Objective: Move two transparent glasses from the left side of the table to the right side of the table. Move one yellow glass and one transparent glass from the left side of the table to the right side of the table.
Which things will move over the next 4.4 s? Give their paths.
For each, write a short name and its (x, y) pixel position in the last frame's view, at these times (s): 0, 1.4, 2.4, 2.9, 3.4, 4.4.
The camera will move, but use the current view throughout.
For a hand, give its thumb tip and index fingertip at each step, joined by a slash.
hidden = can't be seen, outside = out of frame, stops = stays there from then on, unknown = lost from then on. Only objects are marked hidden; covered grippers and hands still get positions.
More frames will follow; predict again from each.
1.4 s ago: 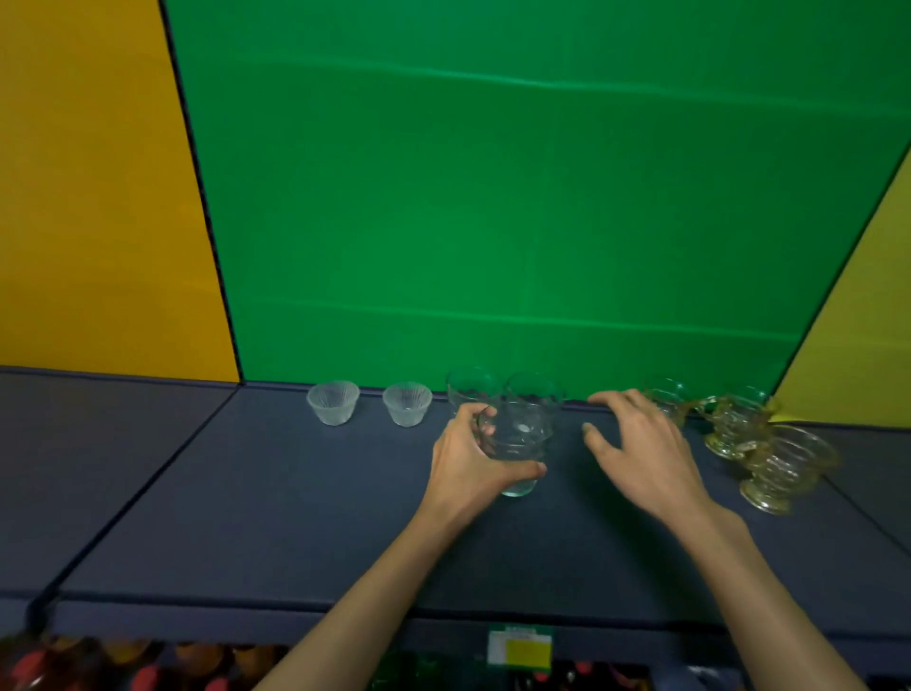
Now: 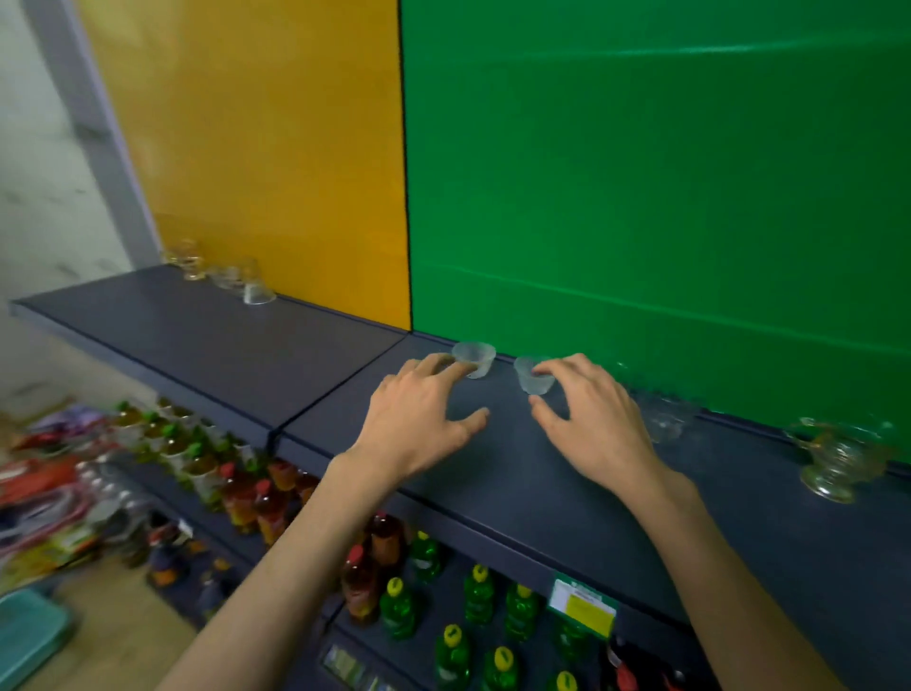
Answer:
clear glass tumbler: (245, 274) (245, 274) (245, 274) (245, 274) (243, 277) (201, 287)
yellow footed glass mug: (189, 259) (189, 259) (189, 259) (186, 258) (167, 259) (148, 261)
left hand: (489, 405)/(474, 355) (49, 314)/(51, 284) (153, 252)/(151, 235) (188, 253)/(183, 249) (168, 254)/(171, 243) (144, 262)/(169, 248)
right hand: (532, 393)/(535, 366) (103, 312)/(119, 298) (175, 277)/(193, 270) (203, 274)/(218, 267) (210, 268)/(246, 262) (164, 275)/(201, 265)

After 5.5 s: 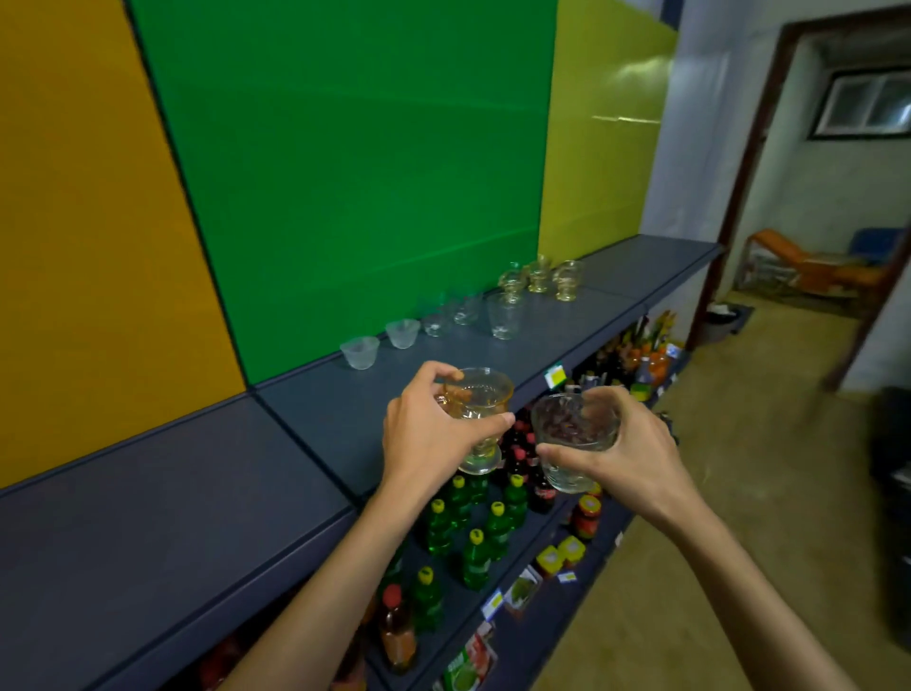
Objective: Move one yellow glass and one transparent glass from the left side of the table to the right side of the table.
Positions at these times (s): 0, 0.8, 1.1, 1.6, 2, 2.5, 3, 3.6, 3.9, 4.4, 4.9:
clear glass tumbler: (574, 440) (645, 306) (642, 289) (642, 270) (638, 266) (622, 264) (569, 269) (493, 313) (491, 315) (510, 303) (510, 303)
yellow footed glass mug: (478, 417) (578, 307) (576, 298) (554, 287) (545, 290) (545, 291) (545, 291) (545, 291) (545, 291) (545, 291) hidden
left hand: (519, 415)/(465, 380) (604, 296)/(566, 282) (599, 288)/(563, 277) (576, 275)/(545, 270) (569, 279)/(537, 276) (561, 270)/(532, 254) (490, 294)/(460, 287) (460, 330)/(432, 317) (457, 330)/(430, 319) (451, 330)/(417, 318) (428, 361)/(381, 349)
right hand: (538, 452)/(579, 398) (626, 311)/(642, 286) (626, 296)/(634, 274) (628, 282)/(622, 262) (622, 281)/(613, 261) (602, 282)/(591, 260) (540, 284)/(525, 262) (468, 327)/(472, 301) (466, 330)/(471, 307) (468, 318)/(453, 297) (444, 340)/(415, 323)

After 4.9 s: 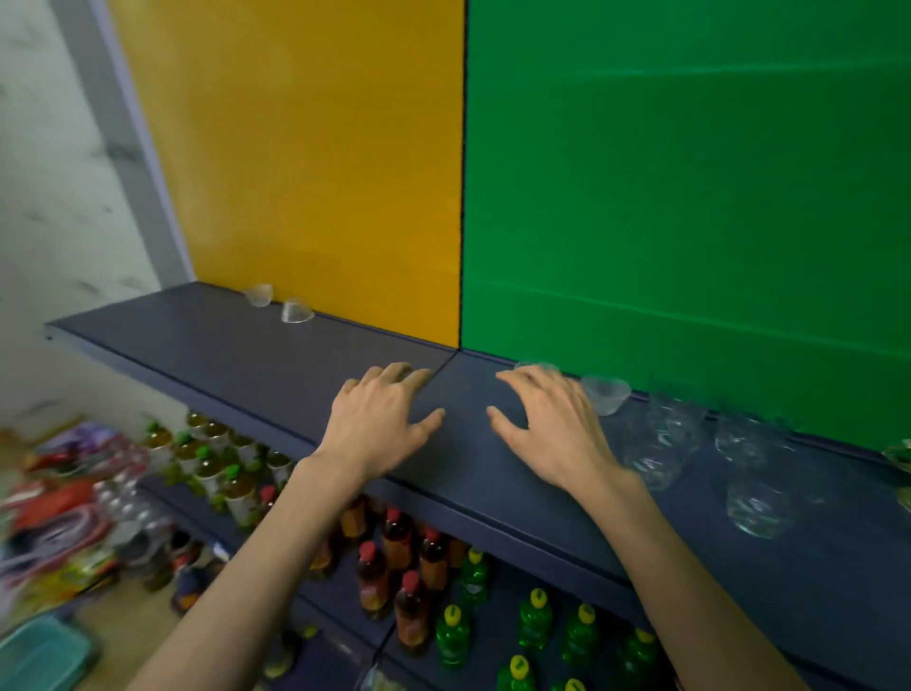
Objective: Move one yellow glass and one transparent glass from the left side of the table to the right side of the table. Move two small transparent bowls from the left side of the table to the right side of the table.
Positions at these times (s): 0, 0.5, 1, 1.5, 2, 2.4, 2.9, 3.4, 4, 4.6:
small ribbed glass bowl: (259, 295) (259, 295) (259, 295) (259, 295) (259, 295) (259, 295) (252, 289) (238, 282) (244, 287) (254, 294)
small ribbed glass bowl: (296, 312) (296, 312) (296, 312) (296, 312) (296, 312) (296, 312) (296, 312) (295, 314) (273, 305) (276, 316)
left hand: (445, 405)/(431, 363) (249, 407)/(244, 366) (153, 381)/(161, 347) (176, 320)/(183, 299) (220, 296)/(225, 279) (245, 293)/(244, 275) (247, 293)/(247, 282) (230, 287)/(234, 270) (230, 293)/(242, 275) (230, 300)/(258, 283)
right hand: (489, 402)/(499, 368) (293, 389)/(309, 360) (193, 364)/(218, 340) (219, 317)/(240, 300) (264, 308)/(284, 292) (271, 312)/(295, 299) (273, 307)/(304, 297) (269, 312)/(297, 305) (247, 306)/(270, 292) (243, 314)/(281, 296)

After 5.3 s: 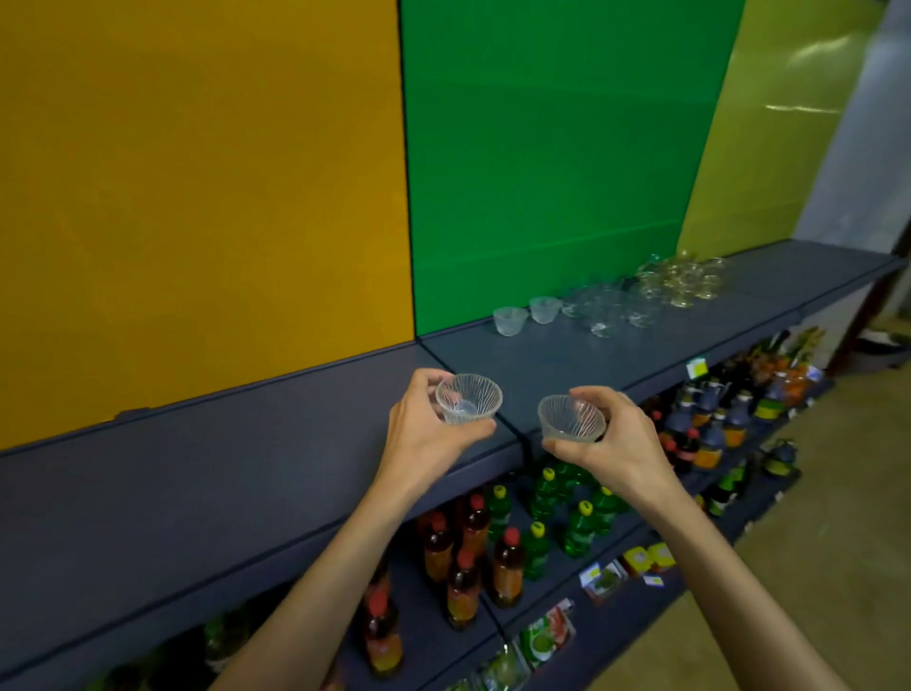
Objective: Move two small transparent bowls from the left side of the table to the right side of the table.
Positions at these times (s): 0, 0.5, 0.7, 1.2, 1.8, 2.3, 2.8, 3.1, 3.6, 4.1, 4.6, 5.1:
small ribbed glass bowl: (510, 321) (510, 321) (510, 321) (510, 321) (510, 321) (510, 321) (510, 321) (511, 318) (507, 301) (532, 319) (537, 337) (539, 348)
small ribbed glass bowl: (545, 309) (545, 309) (545, 309) (545, 309) (545, 309) (545, 309) (545, 309) (543, 306) (542, 300) (563, 314) (564, 329) (572, 336)
small ribbed glass bowl: (467, 400) (574, 380) (565, 355) (519, 341) (516, 350) (517, 355) (517, 355) (517, 355) (517, 355) (517, 355) (517, 355) (527, 365)
small ribbed glass bowl: (571, 422) (665, 414) (650, 380) (576, 331) (555, 339) (556, 343) (556, 343) (556, 343) (556, 343) (556, 343) (556, 343) (563, 351)
left hand: (493, 425)/(455, 384) (609, 396)/(570, 363) (597, 364)/(563, 341) (548, 344)/(517, 329) (547, 350)/(517, 337) (544, 309)/(502, 298) (536, 304)/(505, 288) (531, 313)/(501, 297) (530, 302)/(493, 285) (556, 316)/(518, 297) (560, 338)/(520, 317) (564, 355)/(525, 337)
right hand: (543, 447)/(568, 395) (660, 434)/(668, 385) (645, 397)/(650, 357) (580, 341)/(574, 309) (568, 347)/(553, 315) (563, 303)/(556, 295) (554, 299)/(542, 280) (549, 311)/(539, 295) (553, 309)/(536, 281) (573, 325)/(553, 300) (569, 340)/(550, 305) (576, 352)/(564, 325)

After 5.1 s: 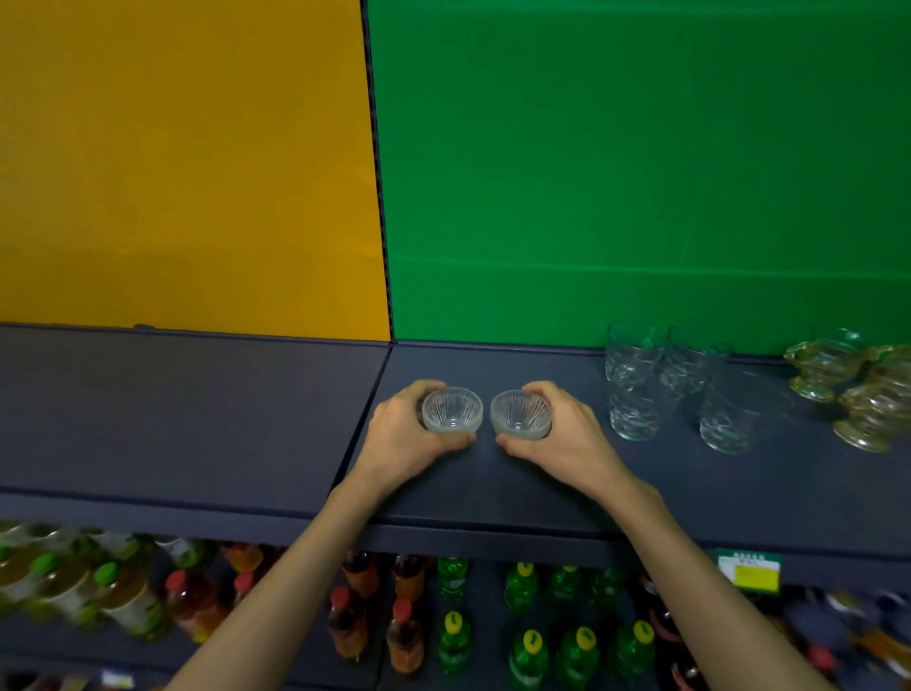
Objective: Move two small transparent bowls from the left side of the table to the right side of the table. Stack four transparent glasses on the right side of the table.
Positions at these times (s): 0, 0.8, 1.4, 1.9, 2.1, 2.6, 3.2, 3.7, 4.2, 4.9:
clear glass tumbler: (632, 355) (632, 355) (632, 355) (632, 355) (632, 355) (632, 355) (632, 355) (633, 351) (678, 303) (674, 351)
clear glass tumbler: (692, 360) (692, 360) (692, 360) (692, 360) (692, 360) (692, 360) (692, 360) (692, 353) (730, 311) (766, 361)
small ribbed glass bowl: (453, 410) (424, 438) stops
small ribbed glass bowl: (521, 413) (497, 443) stops
small ribbed glass bowl: (453, 425) (427, 452) stops
small ribbed glass bowl: (521, 427) (499, 457) (491, 460) stops
left hand: (474, 436)/(445, 389) (446, 469)/(412, 418) (475, 434)/(458, 390) (693, 450)/(650, 393) (773, 439)/(708, 387) (734, 365)/(681, 327) (688, 348)/(641, 306) (675, 350)/(624, 320) (730, 300)/(666, 261) (723, 349)/(660, 297)
right hand: (497, 440)/(523, 393) (473, 478)/(499, 417) (523, 445)/(548, 400) (755, 449)/(757, 404) (824, 444)/(818, 396) (788, 379)/(784, 335) (720, 346)/(741, 305) (681, 359)/(713, 336) (722, 313)/(750, 272) (752, 358)/(786, 316)

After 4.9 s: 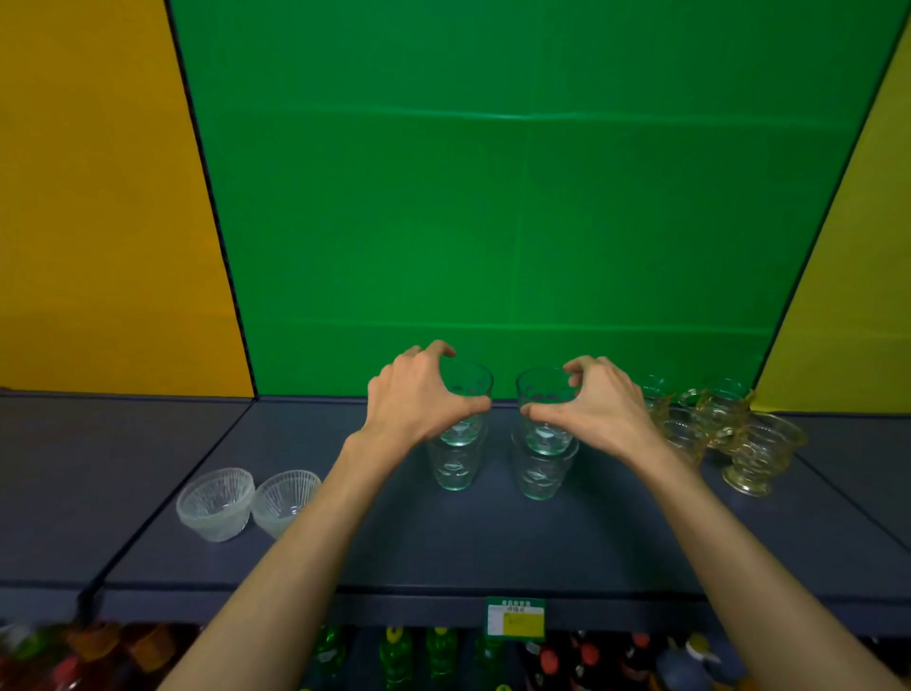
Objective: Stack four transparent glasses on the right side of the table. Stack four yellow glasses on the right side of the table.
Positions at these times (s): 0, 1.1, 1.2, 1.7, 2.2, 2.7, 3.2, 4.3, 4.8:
clear glass tumbler: (542, 464) (544, 467) (542, 473) (528, 504) stops
clear glass tumbler: (455, 456) (458, 462) (459, 469) (455, 501) stops
clear glass tumbler: (463, 402) (458, 434) (458, 440) (454, 469) stops
clear glass tumbler: (547, 409) (546, 438) (543, 443) (531, 472) stops
left hand: (491, 399)/(453, 353) (489, 452)/(434, 409) (489, 461)/(436, 415) (489, 499)/(436, 447) (492, 520)/(432, 455) (496, 458)/(470, 408) (659, 479)/(626, 425) (704, 474)/(629, 431) (715, 457)/(664, 430)
right hand: (521, 407)/(566, 368) (523, 466)/(566, 421) (519, 474)/(560, 426) (506, 511)/(544, 456) (506, 518)/(547, 465) (540, 462)/(565, 416) (711, 491)/(721, 451) (796, 492)/(801, 453) (762, 462)/(771, 438)

